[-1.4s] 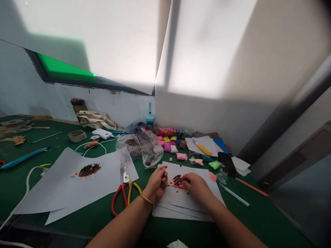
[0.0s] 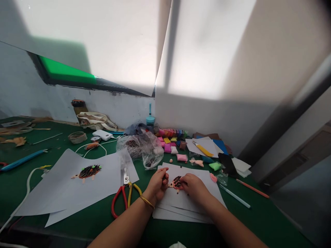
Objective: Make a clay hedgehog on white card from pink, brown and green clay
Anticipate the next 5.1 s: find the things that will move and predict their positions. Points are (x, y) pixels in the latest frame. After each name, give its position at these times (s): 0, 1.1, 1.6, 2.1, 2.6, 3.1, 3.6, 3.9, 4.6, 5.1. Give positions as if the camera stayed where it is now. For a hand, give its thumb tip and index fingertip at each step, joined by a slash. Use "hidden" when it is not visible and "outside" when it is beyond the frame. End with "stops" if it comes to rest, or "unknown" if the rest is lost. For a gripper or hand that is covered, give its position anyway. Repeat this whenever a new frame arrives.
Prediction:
handful of sunflower seeds: (163, 181) (171, 184) (163, 181) (163, 181) (161, 179) (161, 179) (161, 179) (161, 179) (162, 179) (164, 177)
black sunflower seed: hidden (182, 177) (184, 184) (182, 183) (181, 183) (180, 183) (181, 183) (181, 183) (181, 182) hidden
left hand: (167, 170)/(168, 168) (175, 175)/(177, 176) (167, 170)/(166, 170) (167, 170)/(166, 170) (164, 168)/(164, 169) (164, 168)/(164, 168) (164, 168)/(164, 168) stops
right hand: (183, 183)/(181, 185) (185, 177)/(183, 176) (187, 184)/(186, 187) (185, 184)/(184, 186) (185, 186)/(182, 185) (183, 185)/(182, 187) (184, 184)/(182, 186) (183, 184)/(183, 187) (184, 185)/(183, 187) (184, 178)/(182, 179)

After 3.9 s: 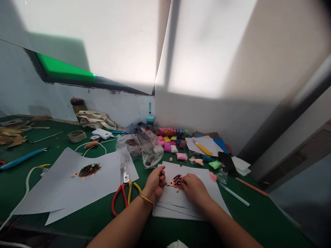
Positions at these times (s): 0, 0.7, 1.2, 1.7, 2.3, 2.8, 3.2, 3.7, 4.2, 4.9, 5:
handful of sunflower seeds: (161, 178) (161, 178) (163, 175) (169, 179) (172, 179) (160, 174) stops
left hand: (164, 167)/(164, 167) (164, 167)/(164, 167) (164, 168)/(166, 165) (171, 167)/(175, 167) (175, 168)/(178, 169) (162, 165)/(162, 163) stops
right hand: (183, 182)/(182, 186) (183, 183)/(183, 186) (184, 177)/(182, 178) (176, 176)/(172, 175) (178, 174)/(176, 174) (188, 174)/(184, 172) (187, 174)/(183, 173) (185, 175)/(181, 175) stops

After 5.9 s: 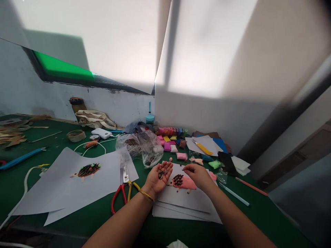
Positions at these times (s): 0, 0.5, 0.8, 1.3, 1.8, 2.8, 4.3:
black sunflower seed: (183, 170) (184, 177) (183, 178) (182, 178) (182, 178) hidden hidden
black sunflower seed: hidden hidden hidden hidden hidden (183, 171) (183, 179)
right hand: (185, 170)/(182, 170) (187, 179)/(184, 178) (186, 178)/(183, 179) (185, 178)/(182, 178) (184, 177)/(183, 180) (187, 172)/(185, 171) (186, 181)/(184, 182)

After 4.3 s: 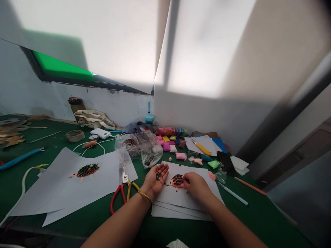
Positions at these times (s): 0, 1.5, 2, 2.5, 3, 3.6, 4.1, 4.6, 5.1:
black sunflower seed: hidden (183, 171) (194, 170) (191, 173) (188, 175) (181, 179) (180, 181) (189, 175) (185, 181)
left hand: (160, 165)/(162, 164) (164, 164)/(167, 164) (160, 169)/(160, 167) (161, 167)/(161, 167) (166, 167)/(166, 168) (183, 182)/(183, 176) (181, 179)/(181, 182) (169, 168)/(169, 171) (166, 166)/(164, 168)
right hand: (186, 181)/(184, 181) (186, 170)/(184, 171) (195, 172)/(193, 171) (194, 174)/(192, 170) (191, 175)/(186, 169) (185, 181)/(182, 179) (183, 181)/(178, 179) (191, 175)/(188, 172) (188, 182)/(185, 180)

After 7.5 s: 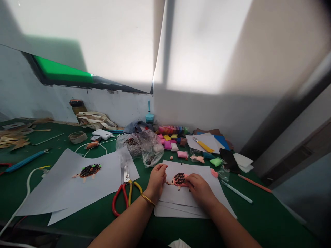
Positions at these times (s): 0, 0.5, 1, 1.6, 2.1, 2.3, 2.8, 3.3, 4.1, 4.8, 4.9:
handful of sunflower seeds: hidden hidden hidden hidden (163, 176) (166, 179) (167, 182) (162, 177) stops
black sunflower seed: hidden hidden hidden hidden hidden hidden hidden (190, 175) (186, 182) stops
left hand: (168, 165)/(166, 168) (167, 165)/(166, 167) (168, 165)/(166, 167) (168, 165)/(166, 167) (162, 163)/(166, 163) (165, 164)/(172, 165) (169, 167)/(178, 169) (163, 164)/(166, 164) (162, 166)/(163, 165) stops
right hand: (188, 182)/(184, 182) (187, 182)/(183, 181) (188, 182)/(183, 181) (187, 181)/(182, 181) (188, 181)/(183, 179) (184, 181)/(180, 177) (183, 177)/(180, 176) (194, 175)/(191, 174) (190, 183)/(187, 182) stops

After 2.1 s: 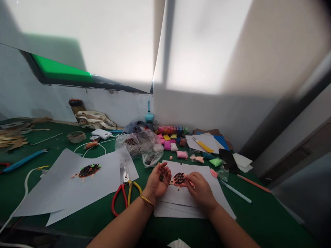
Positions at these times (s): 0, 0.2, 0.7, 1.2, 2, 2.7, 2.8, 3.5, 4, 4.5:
handful of sunflower seeds: (162, 176) (165, 179) (167, 182) (162, 177) stops
black sunflower seed: hidden hidden hidden (190, 175) (185, 182) stops
left hand: (162, 163)/(166, 164) (164, 164)/(172, 165) (169, 167)/(177, 169) (163, 164)/(166, 164) stops
right hand: (187, 181)/(183, 179) (184, 181)/(180, 178) (183, 177)/(179, 176) (193, 175)/(190, 174) (190, 184)/(186, 183) (190, 185)/(185, 184) (189, 185)/(185, 184) stops

